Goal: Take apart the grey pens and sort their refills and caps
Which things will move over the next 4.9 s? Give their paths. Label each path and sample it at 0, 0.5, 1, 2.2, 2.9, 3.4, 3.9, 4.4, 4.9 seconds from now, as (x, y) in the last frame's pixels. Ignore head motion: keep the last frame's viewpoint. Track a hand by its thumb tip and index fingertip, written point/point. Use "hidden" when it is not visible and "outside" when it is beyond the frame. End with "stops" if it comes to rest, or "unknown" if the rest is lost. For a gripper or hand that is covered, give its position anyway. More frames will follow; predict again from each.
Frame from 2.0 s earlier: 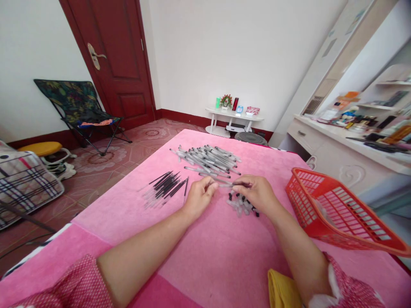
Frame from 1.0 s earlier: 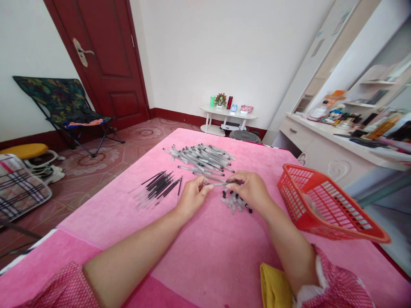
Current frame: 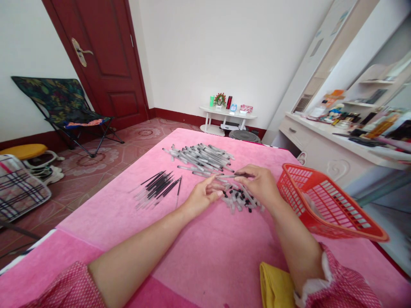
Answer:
grey pen: (232, 176) (242, 178) (243, 177) (227, 176) (266, 161) (263, 161) hidden hidden hidden
black pen refill: hidden (216, 179) (166, 175) hidden hidden hidden hidden hidden hidden
left hand: (225, 193)/(222, 175) (199, 180)/(199, 183) (161, 177)/(151, 182) (219, 188)/(219, 190) (229, 197)/(232, 190) (225, 201)/(227, 182) (225, 198)/(227, 183) (224, 200)/(227, 196) (197, 190)/(204, 190)
right hand: (236, 178)/(234, 175) (237, 181)/(236, 179) (240, 178)/(239, 176) (223, 175)/(220, 177) (261, 159)/(258, 160) (258, 158)/(256, 158) (292, 171)/(298, 176) (260, 185)/(258, 177) (293, 176)/(300, 179)

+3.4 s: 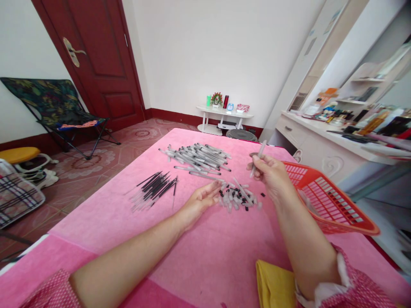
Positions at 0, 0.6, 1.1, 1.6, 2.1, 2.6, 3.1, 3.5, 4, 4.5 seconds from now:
grey pen: (207, 177) (207, 177) (207, 177) (207, 177) (207, 177) (215, 179) (222, 174) stops
left hand: (221, 200)/(223, 181) (220, 198)/(223, 182) (220, 199)/(224, 195) (194, 189)/(201, 190) (189, 186)/(195, 189) (196, 180)/(197, 171) (203, 181)/(202, 179) (201, 181)/(199, 186) (198, 177)/(198, 187) (201, 178)/(200, 189)
right hand: (253, 156)/(252, 157) (287, 168)/(293, 173) (256, 183)/(254, 176) (288, 173)/(295, 177) (214, 191)/(210, 182) (224, 179)/(224, 183) (226, 172)/(224, 171) stops

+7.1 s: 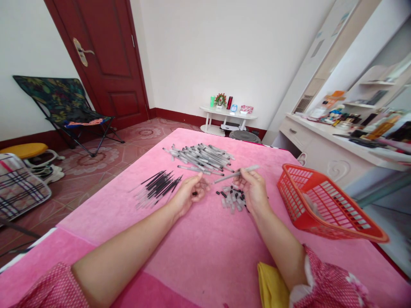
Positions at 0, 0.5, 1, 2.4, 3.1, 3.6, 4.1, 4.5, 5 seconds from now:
grey pen: (236, 175) (251, 171) (250, 170) (221, 184) (212, 195) (253, 162) hidden hidden hidden
grey pen: (193, 169) (193, 169) (193, 169) (193, 169) (193, 169) (193, 169) (193, 169) (194, 171) (215, 180)
black pen refill: (215, 182) (184, 165) (173, 176) hidden hidden hidden hidden hidden hidden
left hand: (203, 176)/(209, 184) (176, 165)/(171, 169) (181, 173)/(169, 176) (217, 191)/(214, 199) (206, 180)/(207, 177) (208, 178)/(209, 173) (204, 188)/(203, 170) (203, 184)/(203, 172) (211, 183)/(219, 178)
right hand: (241, 169)/(239, 173) (255, 167)/(252, 169) (253, 165)/(251, 167) (218, 186)/(218, 189) (237, 190)/(239, 190) (257, 176)/(254, 167) (295, 174)/(306, 179) (274, 169)/(276, 172) (221, 192)/(219, 182)

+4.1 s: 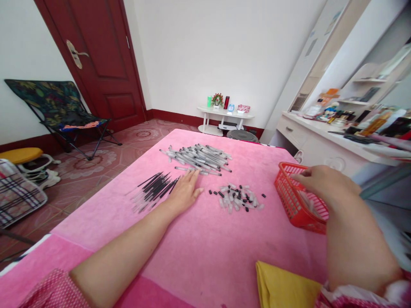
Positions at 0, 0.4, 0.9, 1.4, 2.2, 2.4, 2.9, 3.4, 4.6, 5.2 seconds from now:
grey pen: (190, 171) (190, 172) (209, 180) (217, 176) (222, 176) (221, 177) (222, 176) (223, 178) (235, 173) (243, 170)
left hand: (201, 189)/(200, 170) (200, 185)/(200, 172) (207, 183)/(216, 179) (206, 183)/(206, 178) (201, 178)/(202, 190) (199, 176)/(200, 191) (200, 177)/(202, 186) (201, 177)/(203, 192) (211, 188)/(212, 177) (165, 182)/(166, 183)
right hand: (291, 172)/(302, 176) (269, 168)/(272, 170) (218, 192)/(215, 182) (233, 166)/(229, 173) (228, 172)/(227, 175) (228, 172)/(226, 175) (229, 172)/(228, 175) (228, 173)/(227, 176) (240, 167)/(239, 171) (247, 164)/(245, 167)

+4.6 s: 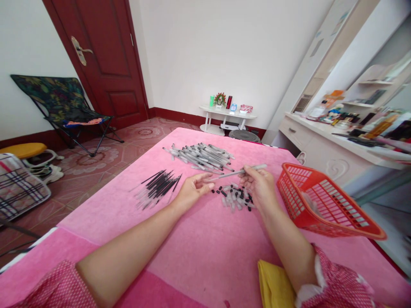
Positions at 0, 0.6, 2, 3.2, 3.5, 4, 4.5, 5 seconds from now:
grey pen: (241, 172) (249, 169) (238, 210) hidden hidden hidden hidden hidden
grey pen: hidden hidden hidden hidden hidden (212, 171) (210, 171) (221, 176)
black pen refill: hidden (179, 170) hidden hidden (177, 185) stops
left hand: (215, 186)/(215, 176) (169, 179)/(170, 181) (216, 188)/(215, 193) (207, 179)/(203, 190) (221, 192)/(222, 176) (203, 183)/(205, 170) (203, 183)/(205, 169) (202, 180)/(204, 166)
right hand: (244, 166)/(242, 170) (251, 163)/(249, 166) (220, 199)/(226, 210) unknown

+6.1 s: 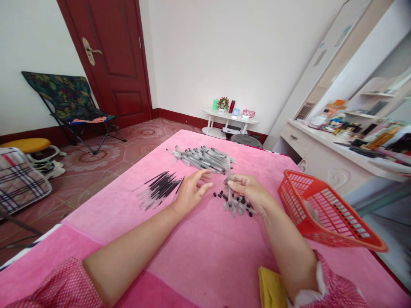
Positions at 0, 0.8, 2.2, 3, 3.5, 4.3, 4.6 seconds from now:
grey pen: (229, 181) (233, 174) (233, 176) (232, 177) (232, 176) (239, 174) (250, 169)
left hand: (212, 184)/(212, 174) (209, 180)/(208, 190) (212, 182)/(208, 188) (211, 181)/(210, 187) (211, 181)/(208, 197) (223, 193)/(220, 179) (211, 187)/(205, 195)
right hand: (226, 183)/(226, 188) (227, 175)/(227, 174) (226, 177)/(226, 174) (226, 177)/(226, 175) (226, 178)/(226, 176) (240, 172)/(239, 172) (243, 170)/(242, 170)

